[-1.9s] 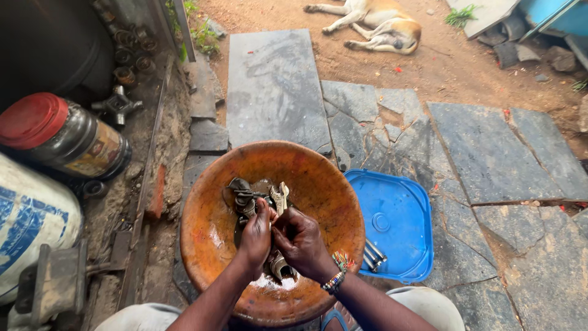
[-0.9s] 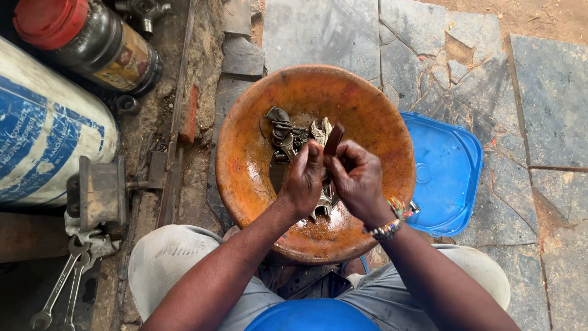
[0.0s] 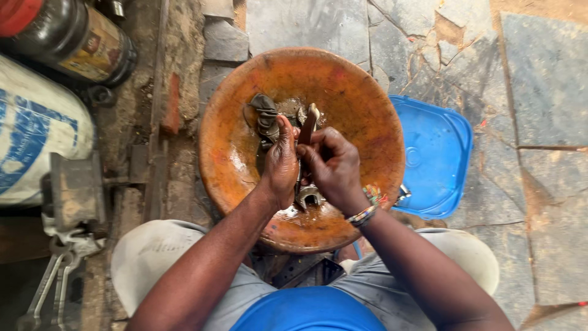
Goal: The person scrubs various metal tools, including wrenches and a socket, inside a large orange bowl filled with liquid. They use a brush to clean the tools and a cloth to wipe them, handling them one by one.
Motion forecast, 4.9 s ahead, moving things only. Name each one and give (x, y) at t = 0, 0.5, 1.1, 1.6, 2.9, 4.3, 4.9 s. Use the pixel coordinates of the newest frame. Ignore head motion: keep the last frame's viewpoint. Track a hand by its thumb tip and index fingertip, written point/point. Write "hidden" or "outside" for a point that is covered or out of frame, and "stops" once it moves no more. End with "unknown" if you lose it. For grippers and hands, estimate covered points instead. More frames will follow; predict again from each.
steel ball-head stud: (300, 170) (308, 168) (309, 166) (311, 176) (306, 164) (291, 162) (279, 160)
brown sandpaper strip: (308, 128) (318, 134) (320, 135) (317, 139) (327, 143) (331, 137) (307, 143)
left hand: (282, 122)/(312, 139) (289, 128)/(314, 145) (285, 124)/(315, 144) (287, 125)/(315, 146) (279, 123)/(314, 147) (274, 126)/(289, 140) (273, 128)/(270, 128)
right hand: (308, 146)/(314, 148) (311, 150)/(325, 152) (311, 154)/(327, 159) (309, 153)/(325, 157) (320, 162)/(324, 155) (337, 149)/(344, 145) (333, 176)/(328, 162)

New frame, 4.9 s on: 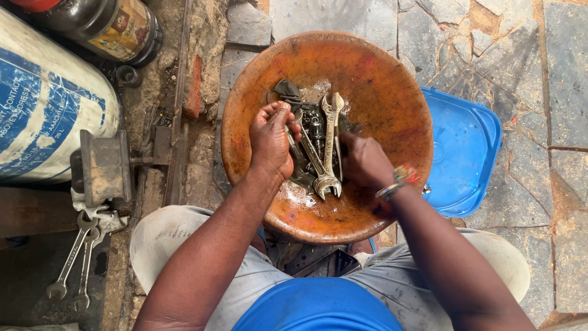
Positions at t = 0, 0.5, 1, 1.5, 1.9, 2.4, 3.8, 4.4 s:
steel ball-head stud: (291, 141) (308, 151) (298, 152) (307, 160) (313, 161) (289, 142) (307, 129) (309, 130)
brown sandpaper strip: (331, 123) (305, 127) (305, 127) (305, 127) (305, 127) (305, 127) hidden hidden
cream toothbrush: (337, 136) (337, 144) (335, 124) (335, 123) (336, 104) (350, 99) (325, 123) (325, 123)
left hand: (286, 106)/(283, 106) (300, 122)/(307, 125) (294, 128)/(290, 121) (305, 136)/(311, 137) (310, 133)/(319, 137) (294, 128)/(289, 118) (306, 120)/(296, 115) (310, 128)/(300, 118)
right hand: (346, 160)/(341, 145) (342, 135)/(337, 122) (337, 143)/(339, 138) (337, 131)/(333, 138) (345, 122)/(349, 126) (344, 145)/(344, 126) (342, 171)/(335, 165) (347, 154)/(342, 138)

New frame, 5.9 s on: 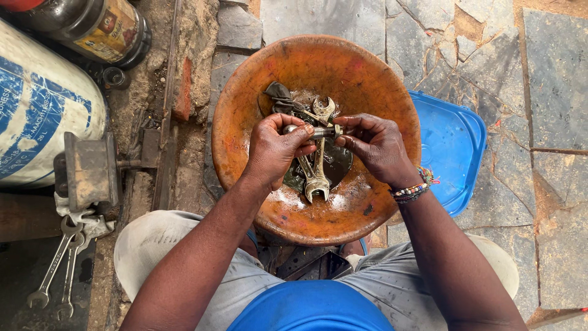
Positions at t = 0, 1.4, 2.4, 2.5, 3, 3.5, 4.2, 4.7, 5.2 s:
steel ball-head stud: (312, 131) (317, 137) (322, 118) (320, 116) (322, 120) (321, 120) (321, 118) (323, 121) (324, 123)
metal hex nut: (337, 131) (340, 129) (350, 116) (350, 115) (352, 120) (351, 122) (350, 120) (350, 122) (349, 127)
left hand: (309, 129)/(305, 127) (309, 122)/(311, 134) (315, 130)/(315, 109) (314, 129)/(314, 108) (315, 131)/(316, 108) stops
right hand: (340, 140)/(336, 124) (343, 136)/(336, 122) (353, 128)/(347, 109) (361, 129)/(359, 106) (364, 119)/(355, 123) (362, 116)/(355, 121) (365, 122)/(354, 121) (368, 117)/(352, 129) (365, 111)/(353, 126)

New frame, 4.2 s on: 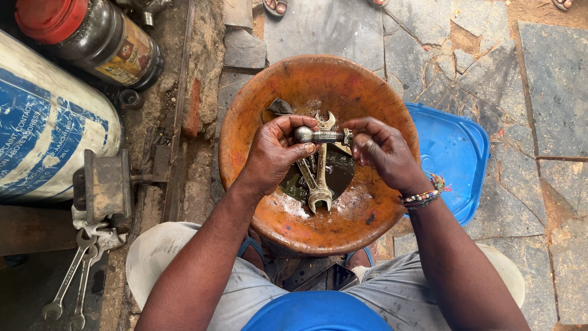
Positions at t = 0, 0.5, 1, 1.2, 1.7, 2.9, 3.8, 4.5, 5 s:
steel ball-head stud: (320, 136) (322, 138) (322, 140) (323, 139) (323, 139) (334, 150) (345, 148) (341, 151) (341, 154)
metal hex nut: (347, 137) (347, 139) (347, 144) (347, 140) (347, 142) hidden (330, 147) stops
left hand: (314, 148)/(316, 126) (316, 149)/(316, 126) (316, 150)/(318, 127) (316, 150)/(317, 127) (316, 150)/(317, 127) (327, 148)/(319, 142) (331, 159)/(328, 132) (331, 162)/(326, 141) (329, 161)/(327, 146)
right hand: (361, 138)/(352, 138) (364, 133)/(350, 145) (361, 128)/(351, 142) (365, 127)/(345, 145) (343, 160)/(339, 159) (331, 159)/(331, 146) (341, 159)/(341, 145) (338, 162)/(339, 146) (335, 165)/(330, 159)

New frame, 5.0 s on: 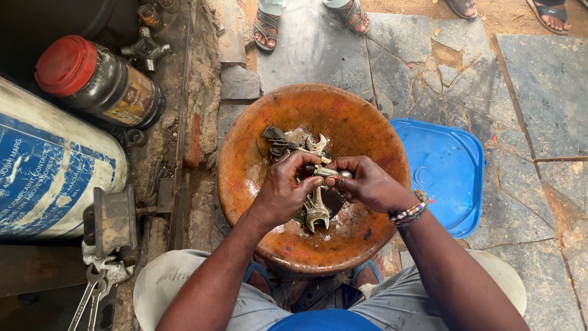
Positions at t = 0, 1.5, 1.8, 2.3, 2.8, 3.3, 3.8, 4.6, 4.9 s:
steel ball-head stud: (331, 172) (334, 166) (335, 166) (335, 164) (334, 169) (335, 172) (335, 171) (314, 173) (282, 180)
left hand: (320, 179)/(317, 166) (306, 159)/(311, 170) (307, 156)/(309, 171) (305, 157)/(308, 169) (313, 170)/(312, 163) (315, 175)/(312, 162) (318, 175)/(316, 165) (295, 160)/(309, 160) (270, 152)/(284, 153)
right hand: (327, 183)/(322, 178) (331, 176)/(335, 166) (331, 176)/(336, 164) (331, 175)/(334, 164) (328, 179)/(333, 168) (328, 181)/(331, 170) (329, 182)/(331, 169) (314, 183)/(310, 169) (344, 157)/(342, 155)

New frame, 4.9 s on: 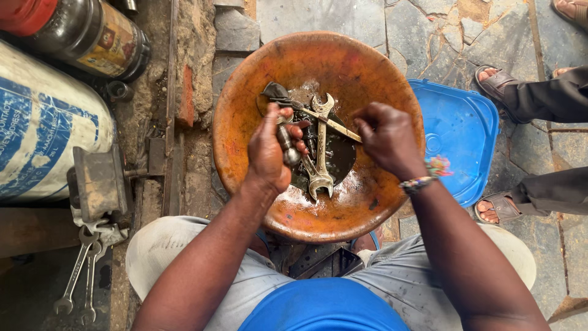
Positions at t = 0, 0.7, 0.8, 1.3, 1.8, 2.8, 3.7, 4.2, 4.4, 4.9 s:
steel ball-head stud: (287, 143) (289, 139) (290, 144) (292, 149) (296, 150) (298, 150) (306, 137) (344, 135) stops
cream toothbrush: (333, 124) (340, 147) (359, 139) (326, 126) (317, 134) (331, 130) (328, 151) stops
metal hex nut: hidden (287, 116) (289, 121) (290, 125) (295, 123) (297, 125) (303, 118) (321, 135) (322, 133) hidden
left hand: (274, 110)/(290, 112) (278, 105)/(299, 112) (280, 106)/(298, 112) (278, 111)/(305, 119) (281, 112)/(308, 122) (283, 115)/(307, 121) (294, 118)/(303, 118) (319, 134)/(319, 130) (316, 127)/(316, 121) (314, 137)/(316, 120)
right hand: (357, 120)/(355, 118) (364, 137)/(372, 142) (369, 134)/(374, 139) (337, 126)/(343, 126) (331, 134)/(337, 134) (342, 131)/(346, 131) (309, 153)/(310, 144) (347, 144)/(341, 128) (344, 144)/(341, 127) (342, 139)/(339, 122)

